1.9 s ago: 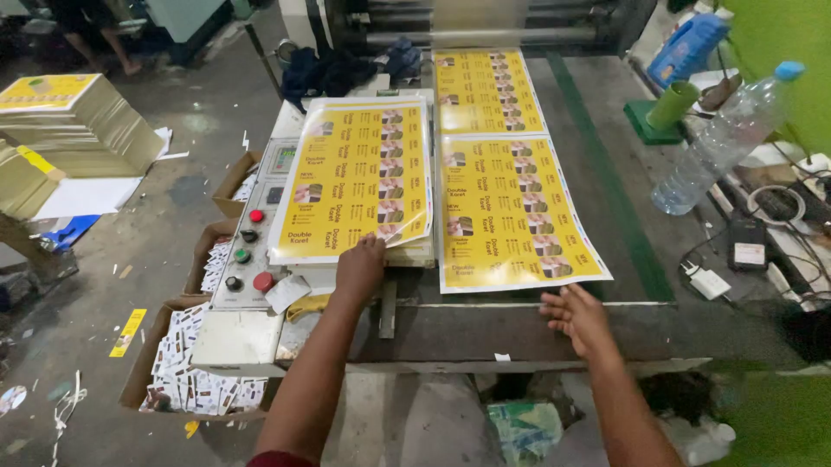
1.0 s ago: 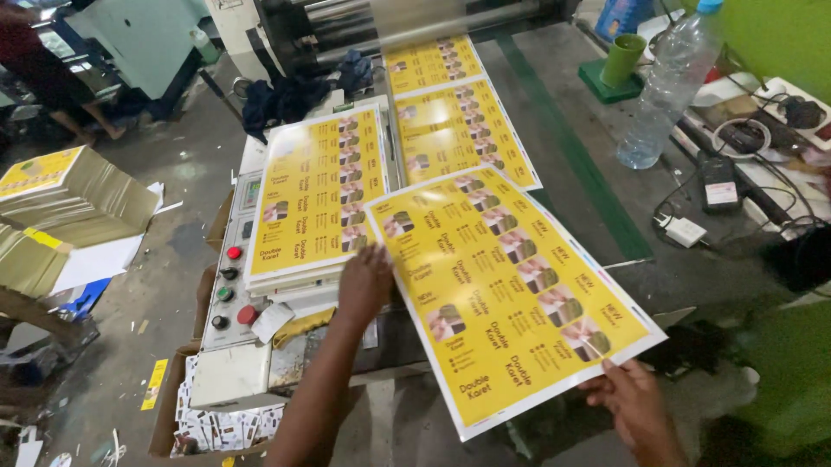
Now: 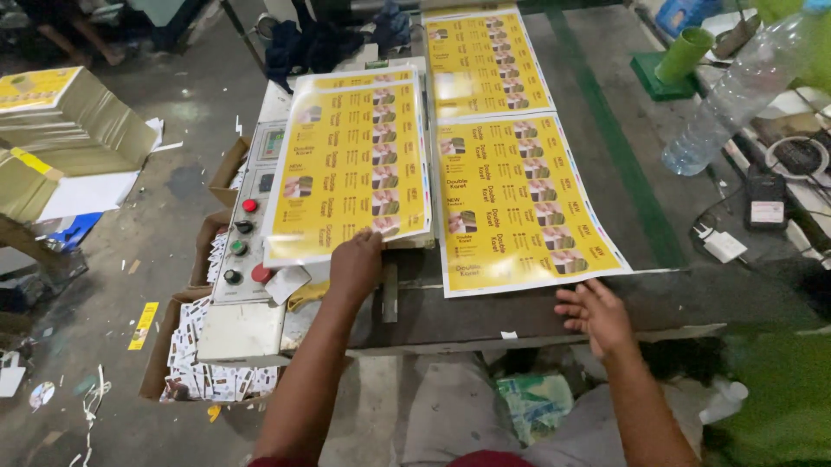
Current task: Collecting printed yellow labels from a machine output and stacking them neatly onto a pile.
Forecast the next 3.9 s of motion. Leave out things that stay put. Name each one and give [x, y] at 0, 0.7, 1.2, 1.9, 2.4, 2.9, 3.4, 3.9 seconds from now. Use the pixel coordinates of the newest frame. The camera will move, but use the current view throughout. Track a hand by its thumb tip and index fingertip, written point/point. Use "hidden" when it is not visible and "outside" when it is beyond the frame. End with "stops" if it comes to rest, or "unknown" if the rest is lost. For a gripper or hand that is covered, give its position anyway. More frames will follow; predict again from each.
yellow label sheet: [519, 201] [511, 80] [511, 80] [511, 80] [511, 80] [511, 80] hidden hidden
yellow label sheet: [353, 169] [497, 300] [582, 281] [523, 226] [494, 105] stops
yellow label sheet: hidden [357, 160] [352, 160] [354, 204] [470, 279] [564, 304] [566, 283] [536, 251]
yellow label sheet: hidden hidden hidden [351, 153] [351, 153] [351, 153] [362, 199] [344, 205]
left hand: [378, 250]/[378, 241] [506, 332]/[497, 296] [383, 250]/[376, 226] [389, 292]/[385, 278] [556, 396]/[553, 367] [409, 252]/[372, 213] [394, 282]/[388, 266] [368, 299]/[367, 282]
right hand: [582, 289]/[584, 279] [583, 372]/[572, 365] [671, 391]/[660, 386] [602, 320]/[596, 312] [559, 375]/[546, 376] [661, 409]/[655, 400] [659, 397]/[649, 394] [624, 347]/[618, 346]

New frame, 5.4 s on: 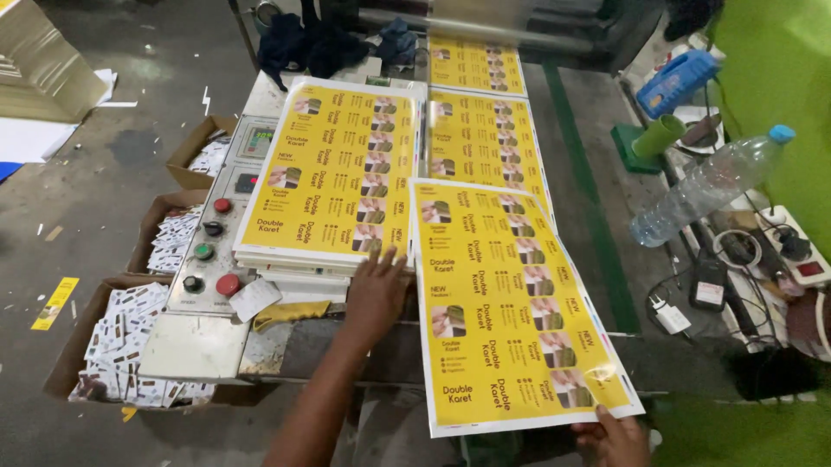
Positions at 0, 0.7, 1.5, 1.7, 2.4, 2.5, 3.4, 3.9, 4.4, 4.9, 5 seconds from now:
yellow label sheet: [513, 305] [506, 260] [501, 61] stops
yellow label sheet: [338, 169] [343, 160] [414, 251] [428, 279] [623, 347] [635, 342] [556, 224] [513, 106] stops
yellow label sheet: hidden hidden [321, 150] [321, 150] [321, 150] [322, 162] [340, 162] [358, 185] [465, 292] [523, 291] [518, 286]
left hand: [403, 286]/[403, 264] [390, 262]/[375, 236] [467, 359]/[461, 350] [476, 392]/[478, 364] [368, 269]/[344, 237] [363, 269]/[345, 238] [374, 256]/[368, 238] [385, 269]/[384, 263] [501, 418]/[496, 390] [385, 266]/[355, 231] [378, 266]/[360, 238]
right hand: [603, 411]/[599, 403] [581, 357]/[576, 352] [481, 383]/[476, 359] [484, 375]/[473, 367] [605, 411]/[597, 399] [602, 404]/[593, 391] [541, 291]/[536, 293] [538, 287]/[538, 278] [514, 393]/[508, 379] [569, 394]/[566, 384] [562, 383]/[559, 373]

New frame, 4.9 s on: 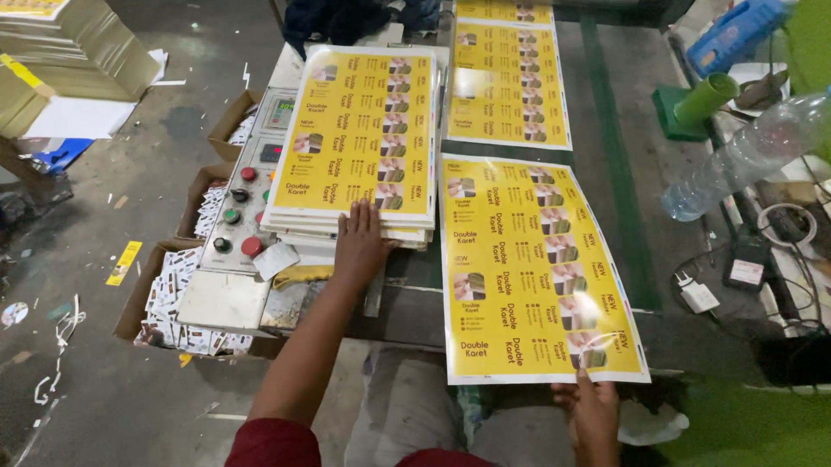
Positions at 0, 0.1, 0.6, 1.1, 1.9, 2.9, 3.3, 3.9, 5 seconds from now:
yellow label sheet: [535, 266] [530, 261] [515, 190] [505, 33] [505, 33] [505, 33] [505, 33] [505, 33] hidden
yellow label sheet: [360, 132] [362, 136] [361, 144] [419, 222] [545, 271] [483, 20] stops
yellow label sheet: hidden hidden hidden [355, 113] [355, 113] [420, 227] [487, 252] [532, 264] [505, 78]
yellow label sheet: hidden hidden hidden hidden hidden [351, 117] [351, 117] [364, 146] [460, 256]
left hand: [399, 240]/[370, 206] [392, 241]/[375, 213] [383, 243]/[379, 213] [467, 320]/[469, 299] [402, 240]/[381, 208] [468, 339]/[470, 319] [471, 309]/[469, 284] [380, 242]/[377, 215] [508, 374]/[507, 345]
right hand: [582, 372]/[580, 362] [575, 360]/[575, 351] [550, 273]/[549, 280] [495, 337]/[487, 322] [594, 385]/[591, 381] [508, 353]/[501, 337] [557, 357]/[550, 345] [583, 385]/[577, 381] [528, 352]/[521, 342]

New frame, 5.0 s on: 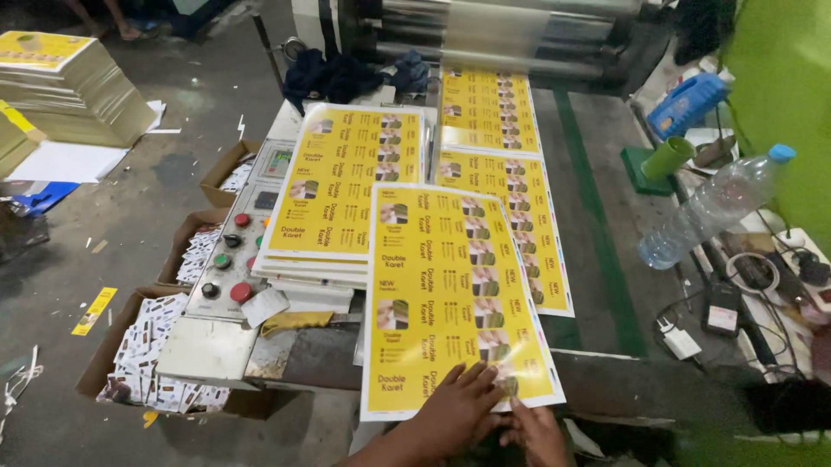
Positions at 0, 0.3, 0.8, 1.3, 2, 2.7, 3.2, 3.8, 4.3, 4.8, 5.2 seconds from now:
yellow label sheet: [454, 301] [494, 311] [513, 327] [508, 307] [500, 121] stops
yellow label sheet: [340, 182] [340, 182] [354, 191] [364, 231] [437, 305] [538, 351] [516, 326] [497, 124] stops
yellow label sheet: hidden hidden hidden [400, 165] [400, 165] [400, 165] [417, 205] [371, 217] [472, 306] [561, 359] [543, 337]
left hand: [498, 421]/[497, 392] [414, 288]/[411, 262] [371, 282]/[371, 260] [367, 318]/[366, 302] [472, 415]/[484, 388] [406, 284]/[381, 247] [388, 277]/[388, 263] [407, 308]/[409, 299] [501, 413]/[494, 382] [409, 290]/[390, 260] [392, 284]/[385, 263]
right hand: [516, 402]/[509, 392] [575, 416]/[577, 395] [601, 446]/[599, 437] [575, 421]/[570, 417] [513, 434]/[505, 414] outside/[585, 459] [567, 455]/[559, 445] [542, 419]/[541, 403] [538, 423]/[533, 412] outside [588, 456]/[580, 451]

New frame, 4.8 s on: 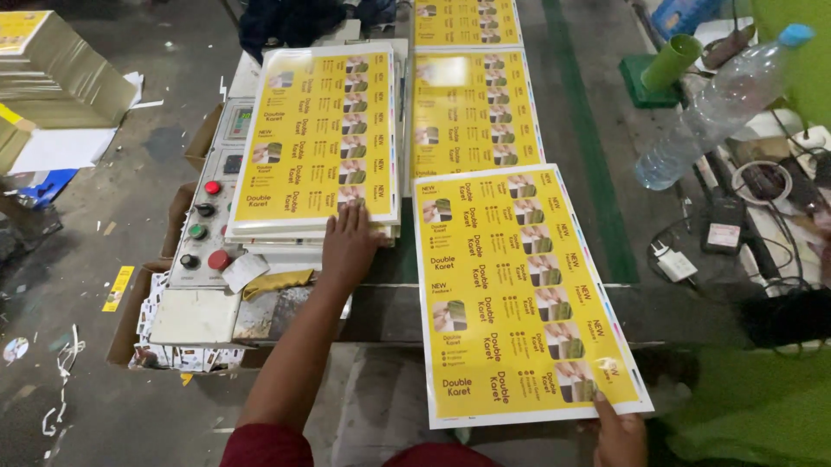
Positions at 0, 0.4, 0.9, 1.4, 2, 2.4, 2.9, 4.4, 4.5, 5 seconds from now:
yellow label sheet: [522, 292] [497, 272] [459, 208] [460, 147] [460, 147] [460, 147] [460, 147] [460, 147] [460, 147] hidden
yellow label sheet: [322, 136] [324, 140] [316, 144] [312, 152] [413, 249] [506, 281] [490, 244] [445, 81] stops
yellow label sheet: hidden hidden hidden [316, 127] [316, 127] [316, 127] [319, 134] hidden [512, 293] [455, 235]
left hand: [384, 235]/[360, 207] [363, 232]/[352, 211] [352, 231]/[348, 211] [338, 234]/[339, 233] [462, 353]/[458, 324] [376, 236]/[342, 204] [359, 230]/[346, 203] [341, 226]/[323, 194] [349, 233]/[329, 208] [335, 225]/[335, 217]
right hand: [601, 399]/[601, 388] [576, 376]/[569, 372] [549, 298]/[545, 292] [532, 283]/[535, 271] [493, 355]/[487, 346] [587, 388]/[579, 378] [551, 351]/[545, 344] unknown

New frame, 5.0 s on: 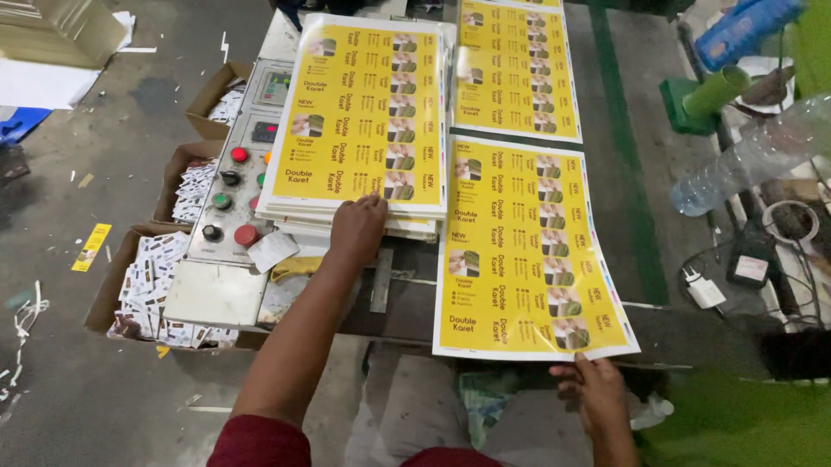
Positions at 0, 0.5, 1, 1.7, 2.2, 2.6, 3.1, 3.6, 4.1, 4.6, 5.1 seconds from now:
yellow label sheet: [526, 246] outside outside outside outside outside outside outside outside hidden hidden
yellow label sheet: [364, 114] [363, 115] [428, 129] [634, 323] [612, 247] [556, 182] [682, 126] stops
yellow label sheet: hidden hidden [393, 112] [393, 112] [393, 112] [382, 109] [401, 150] [512, 282] [582, 286] [530, 201] [540, 168]
yellow label sheet: hidden hidden hidden hidden hidden hidden [376, 115] [376, 115] [376, 115] [373, 115] [391, 136]
left hand: [377, 216]/[376, 207] [373, 211]/[371, 211] [374, 185]/[367, 188] [489, 340]/[488, 335] [390, 213]/[373, 186] [372, 207]/[369, 199] [406, 241]/[411, 227] [472, 320]/[473, 299] [398, 210]/[378, 184] [378, 207]/[377, 203] [395, 226]/[392, 227]
right hand: [582, 355]/[575, 346] [583, 332]/[583, 319] [583, 380]/[572, 365] [554, 363]/[547, 349] [592, 348]/[585, 337] [556, 270]/[555, 267] [512, 333]/[505, 315] [550, 368]/[542, 356] [608, 392]/[599, 383] [560, 287]/[558, 280] [541, 360]/[533, 344]

